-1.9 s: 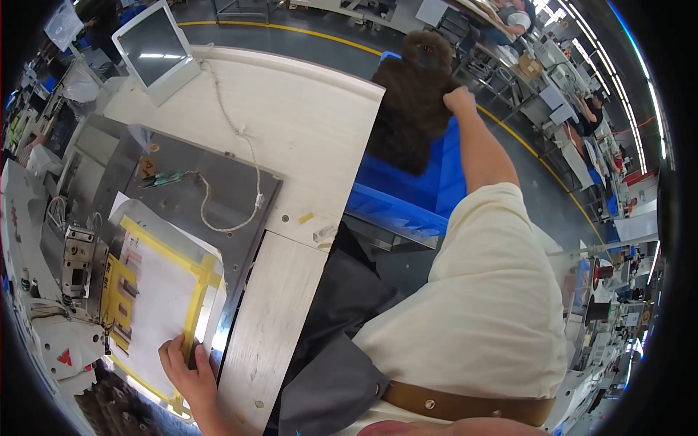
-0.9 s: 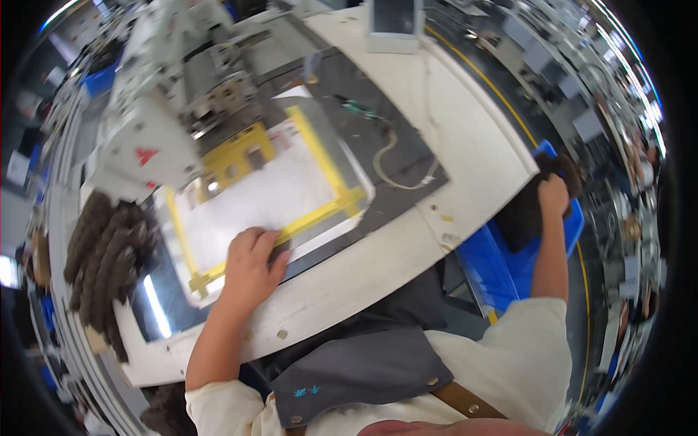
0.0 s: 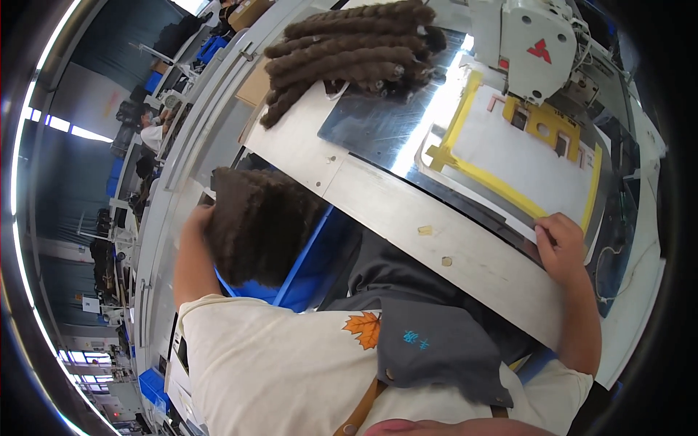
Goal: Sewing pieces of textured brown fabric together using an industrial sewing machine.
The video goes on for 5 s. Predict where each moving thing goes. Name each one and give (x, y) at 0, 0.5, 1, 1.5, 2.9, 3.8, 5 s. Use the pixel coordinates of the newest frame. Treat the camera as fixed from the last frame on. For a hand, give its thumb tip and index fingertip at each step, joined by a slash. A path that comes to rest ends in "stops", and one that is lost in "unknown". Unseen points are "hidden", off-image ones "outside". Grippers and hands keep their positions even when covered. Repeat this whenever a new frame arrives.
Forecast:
chevron brown fur panel with black tabs: (253, 223) (248, 222) (248, 214) (249, 177) (543, 246) (496, 233) (514, 207)
left hand: (214, 201)/(211, 208) (215, 201)/(207, 209) (212, 189)/(197, 193) (208, 115)/(187, 126) (480, 177)/(457, 120) (498, 121)/(494, 114) (476, 128)/(472, 113)
right hand: (541, 228)/(539, 224) (535, 229)/(534, 224) (529, 228)/(527, 223) (536, 222)/(533, 218) (593, 282)/(615, 274) (573, 170)/(577, 186) (580, 201)/(585, 193)

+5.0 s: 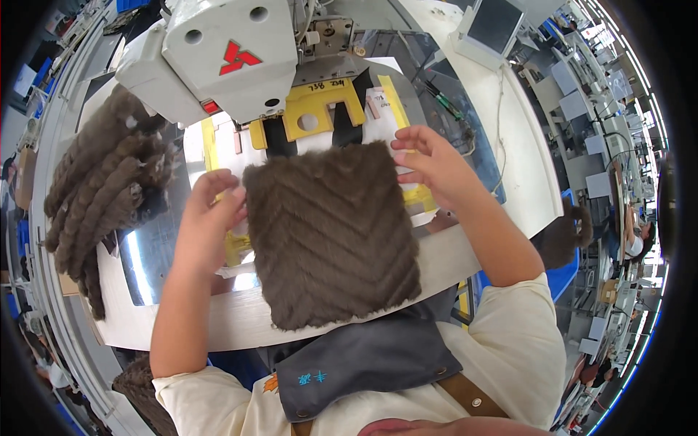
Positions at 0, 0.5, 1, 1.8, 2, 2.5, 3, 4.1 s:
chevron brown fur panel with black tabs: (332, 237) (344, 239) (333, 215) (329, 208) stops
left hand: (237, 188)/(226, 169) (272, 209)/(270, 183) (251, 174)/(247, 155) (241, 166)/(237, 144) (241, 167)/(239, 155) (241, 170)/(236, 169) (243, 173)/(239, 168) (250, 168)/(240, 139)
right hand: (397, 152)/(397, 135) (393, 192)/(396, 172) (371, 144)/(373, 126) (368, 135)/(368, 114) (370, 144)/(366, 123) (370, 139)/(366, 112) (372, 143)/(364, 115) (380, 127)/(373, 115)

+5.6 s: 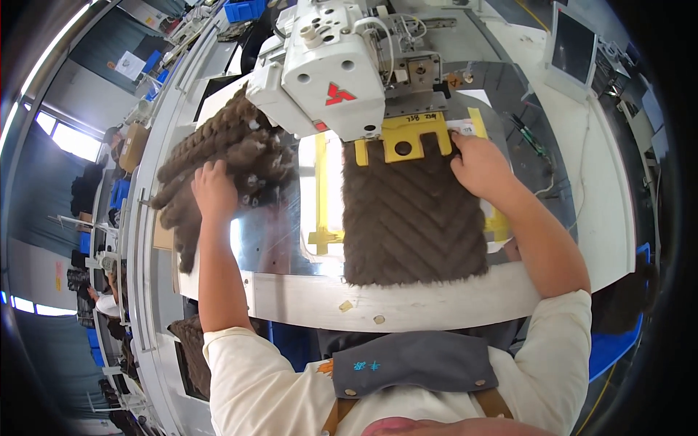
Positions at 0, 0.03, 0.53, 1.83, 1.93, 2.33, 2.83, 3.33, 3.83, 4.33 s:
chevron brown fur panel with black tabs: (413, 214) (414, 213) (404, 200) stops
brown fur handle strip: (207, 183) (208, 180) (357, 196) (447, 204) (444, 203) (444, 205) (444, 211) (449, 216) (460, 222) (408, 231)
left hand: (225, 180)/(226, 171) (229, 176)/(228, 166) (394, 209)/(401, 197) (397, 231)/(391, 190) (396, 232)/(389, 187) (405, 234)/(409, 204) (407, 232)/(401, 204) (406, 236)/(417, 216) (418, 241)/(423, 227) (390, 181)/(383, 167)
right hand: (459, 156)/(457, 140) (460, 157)/(458, 140) (436, 225)/(442, 201) (442, 226)/(453, 203) (441, 226)/(450, 203) (441, 217)/(437, 205) (428, 227)/(428, 205) (428, 231)/(418, 204) (432, 239)/(427, 218) (393, 163)/(402, 159)

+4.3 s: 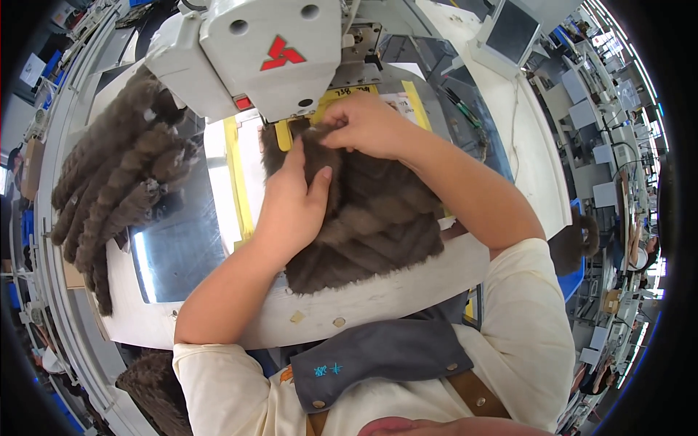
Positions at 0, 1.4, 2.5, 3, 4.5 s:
chevron brown fur panel with black tabs: (358, 207) (358, 207) (358, 207) (358, 207) (338, 197)
brown fur handle strip: (351, 221) (327, 215) (336, 205) (333, 210) (344, 202)
left hand: (325, 166)/(312, 150) (286, 162)/(298, 144) (289, 164)/(295, 151) (283, 168)/(292, 147) (321, 226)/(315, 157)
right hand: (324, 145)/(332, 139) (314, 121)/(315, 119) (338, 145)/(319, 140) (332, 147)/(319, 142) (341, 132)/(322, 132)

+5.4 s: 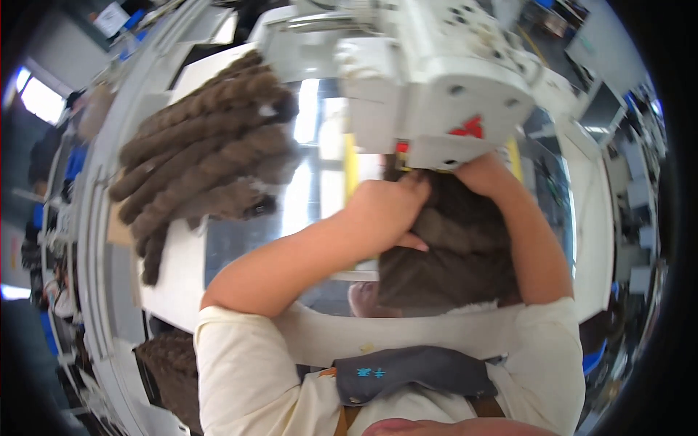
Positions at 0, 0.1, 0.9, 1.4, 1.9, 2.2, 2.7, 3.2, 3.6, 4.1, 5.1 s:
chevron brown fur panel with black tabs: (449, 242) (456, 244) (455, 244) (459, 241) (459, 250) (457, 254) (456, 256) (415, 252) stops
brown fur handle strip: (453, 234) (456, 235) (443, 238) (438, 236) (435, 247) (436, 252) (432, 254) (458, 262) (415, 322) (359, 312) (389, 334)
left hand: (418, 249)/(419, 179) (419, 249)/(419, 178) (409, 250)/(409, 180) (409, 247)/(410, 177) (404, 257)/(411, 188) (404, 266)/(411, 197) (403, 261)/(415, 192) (405, 253)/(431, 203) (427, 317)/(436, 307) (363, 339)/(357, 334) (392, 390)/(404, 385)
right hand: (446, 162)/(440, 143) (447, 168)/(439, 153) (448, 196)/(424, 181) (445, 198)/(423, 183) (443, 210)/(424, 196) (442, 219)/(430, 212) (428, 222)/(428, 211) (508, 306)/(516, 291) (492, 395)/(489, 354) (406, 355)/(408, 341) (373, 360)/(381, 370)

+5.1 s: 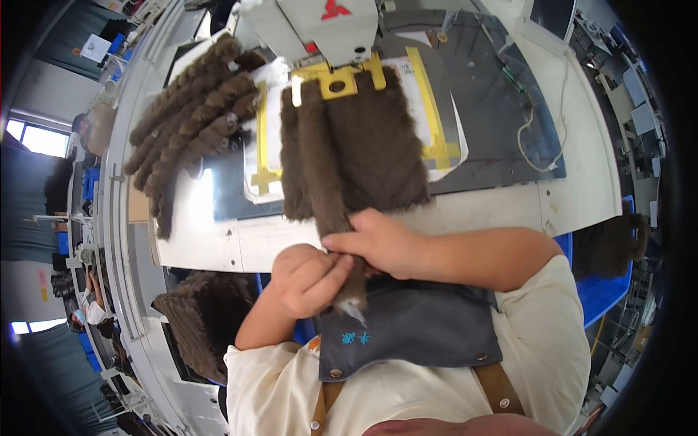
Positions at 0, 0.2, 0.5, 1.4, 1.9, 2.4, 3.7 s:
brown fur handle strip: (329, 207) (330, 192) (335, 194) (336, 176) (335, 173) (339, 164) (359, 166)
left hand: (345, 273)/(350, 259) (357, 278)/(369, 267) (370, 272)/(365, 282) (417, 216)/(400, 206) (408, 196)/(405, 178) (386, 190)/(376, 180) (355, 112)/(362, 104)
right hand: (321, 238)/(336, 255) (331, 237)/(345, 250) (348, 255)/(363, 275) (424, 223)/(442, 220) (420, 192)/(434, 184) (405, 196)/(408, 167) (365, 86)/(377, 76)

